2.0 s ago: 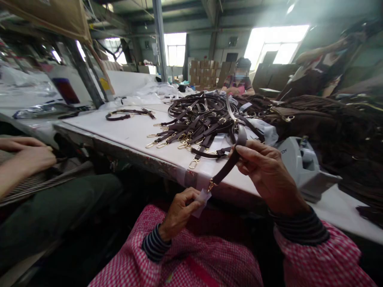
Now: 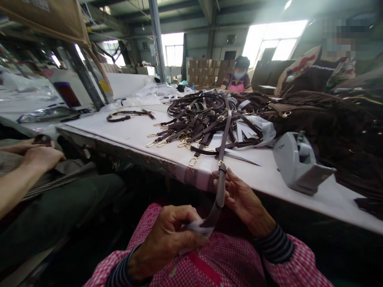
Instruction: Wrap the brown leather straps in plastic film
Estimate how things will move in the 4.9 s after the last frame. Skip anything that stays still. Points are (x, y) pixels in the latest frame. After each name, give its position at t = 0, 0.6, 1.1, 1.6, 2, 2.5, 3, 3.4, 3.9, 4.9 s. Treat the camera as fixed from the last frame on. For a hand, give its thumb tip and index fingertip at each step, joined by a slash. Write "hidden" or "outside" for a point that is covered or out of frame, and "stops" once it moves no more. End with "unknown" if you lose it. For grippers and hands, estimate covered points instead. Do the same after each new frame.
brown leather strap with gold clasps: (220, 191) (232, 169) (250, 142) (266, 137) (267, 153) (269, 157) (271, 160) (260, 159) (279, 159) (256, 152)
translucent plastic film sleeve: (197, 234) (197, 211) (212, 180) (235, 167) (239, 165) (231, 187) (235, 186) (226, 175) (237, 200) (224, 177)
left hand: (208, 238)/(198, 237) (222, 229)/(210, 210) (244, 198)/(227, 180) (274, 192)/(252, 160) (282, 188)/(251, 138) (241, 224)/(233, 206) (248, 207)/(228, 204) (226, 183)/(212, 191) (256, 231)/(235, 231) (237, 183)/(225, 191)
right hand: (227, 169)/(218, 176) (245, 150)/(244, 155) (272, 122)/(267, 124) (278, 128)/(279, 138) (273, 159)/(258, 150) (280, 156)/(272, 154) (280, 176)/(278, 172) (288, 132)/(275, 140) (291, 157)/(286, 158) (270, 143)/(277, 156)

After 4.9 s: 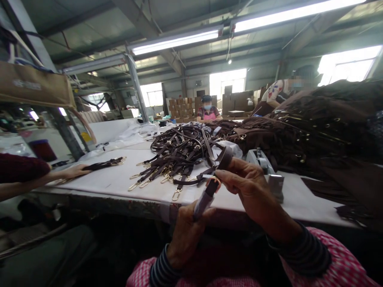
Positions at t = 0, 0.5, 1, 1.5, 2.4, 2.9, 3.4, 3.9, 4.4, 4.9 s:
brown leather strap with gold clasps: (217, 177) (221, 183) (215, 174) (216, 173) (208, 178) (212, 180) (216, 188) (196, 193) (182, 147) (181, 94)
translucent plastic film sleeve: (202, 206) (203, 217) (200, 211) (200, 205) (197, 235) (197, 236) (199, 235) (180, 239) (168, 215) (167, 190)
left hand: (213, 208)/(206, 220) (215, 231)/(206, 242) (214, 209)/(212, 228) (211, 202)/(206, 209) (211, 199)/(212, 224) (208, 188)/(213, 215) (201, 201)/(213, 223) (184, 208)/(198, 231) (175, 124)/(201, 162) (181, 70)/(200, 102)
right hand: (215, 172)/(224, 179) (217, 182)/(219, 184) (212, 175)/(216, 179) (212, 175)/(221, 183) (202, 197)/(204, 199) (208, 163)/(207, 172) (213, 158)/(194, 168) (206, 162)/(188, 177) (164, 78)/(150, 117) outside/(173, 39)

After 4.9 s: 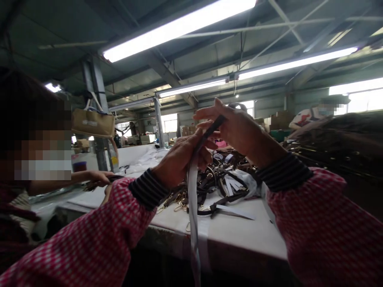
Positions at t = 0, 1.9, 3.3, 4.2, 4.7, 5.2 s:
brown leather strap with gold clasps: (203, 142) (177, 149) (204, 96) (193, 114) (187, 128) (190, 139)
translucent plastic film sleeve: (193, 211) (181, 202) (193, 188) (188, 200) (185, 186) (188, 179)
left hand: (204, 128)/(216, 147) (187, 83)/(188, 98) (203, 46)/(221, 86) (215, 132)/(221, 126) (213, 57)/(223, 53) outside

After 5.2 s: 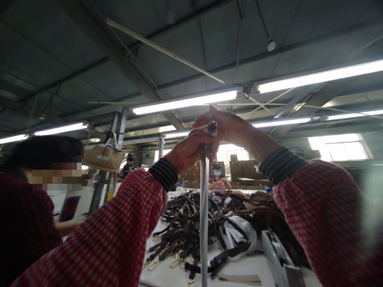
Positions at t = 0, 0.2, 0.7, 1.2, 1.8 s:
brown leather strap with gold clasps: (204, 191) (202, 196) (201, 214) (208, 233) (216, 265)
translucent plastic film sleeve: (204, 215) (202, 217) (201, 229) (209, 245) (226, 282)
left hand: (220, 140)/(222, 139) (218, 145)/(216, 146) (216, 160)/(213, 159) (205, 164)/(206, 167) (214, 264)/outside
right hand: (205, 102)/(198, 122) (204, 119)/(196, 134) (198, 145)/(197, 152) (197, 194)/(194, 204) (218, 250)/(211, 249)

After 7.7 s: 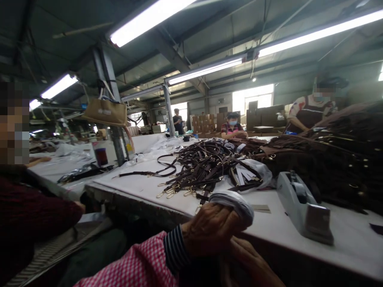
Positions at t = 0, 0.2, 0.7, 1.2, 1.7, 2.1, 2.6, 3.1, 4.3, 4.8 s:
brown leather strap with gold clasps: (232, 206) (225, 210) (221, 212) (235, 216) (232, 207) (232, 212) (227, 208) (226, 208) (222, 203) (199, 223)
translucent plastic film sleeve: (233, 206) (227, 210) (224, 215) (236, 217) (232, 207) (232, 212) (227, 208) (226, 208) (223, 203) (198, 224)
left hand: (240, 225)/(242, 222) (237, 232)/(231, 230) (231, 232)/(219, 224) (237, 232)/(228, 220) (240, 230)/(238, 213) (229, 228)/(230, 222) (230, 219)/(234, 210) (228, 223)/(229, 215) (226, 210)/(223, 214) (194, 217)/(196, 210)
right hand: (232, 274)/(223, 246) (242, 242)/(226, 241) (252, 220)/(251, 226) (246, 216)/(238, 212) (241, 220)/(238, 218) (244, 218)/(234, 205) (230, 215)/(229, 212) (232, 215)/(229, 214) (237, 203)/(232, 198) (238, 203)/(237, 207)

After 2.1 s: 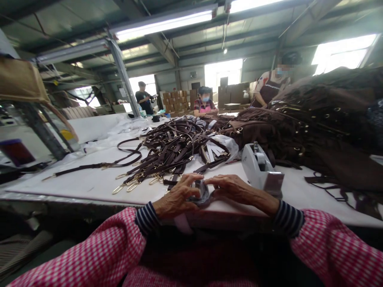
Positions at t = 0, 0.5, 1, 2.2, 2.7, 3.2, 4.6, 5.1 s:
brown leather strap with gold clasps: (201, 192) (197, 189) (195, 190) (190, 187) (162, 217) (175, 214) hidden (187, 196)
translucent plastic film sleeve: (201, 192) (197, 189) (195, 190) (191, 187) (161, 219) (175, 216) hidden (190, 192)
narrow paper strip: (223, 187) (223, 187) (223, 187) (223, 187) (223, 187) (201, 187) hidden hidden
left hand: (198, 209)/(199, 204) (199, 200)/(203, 190) (197, 204)/(198, 196) (194, 193)/(191, 198) (154, 213)/(158, 203) (165, 207)/(169, 199) unknown
right hand: (212, 195)/(204, 184) (200, 195)/(199, 192) (201, 196)/(199, 195) (205, 183)/(201, 178) (208, 181)/(207, 185) (210, 173)/(212, 180) unknown

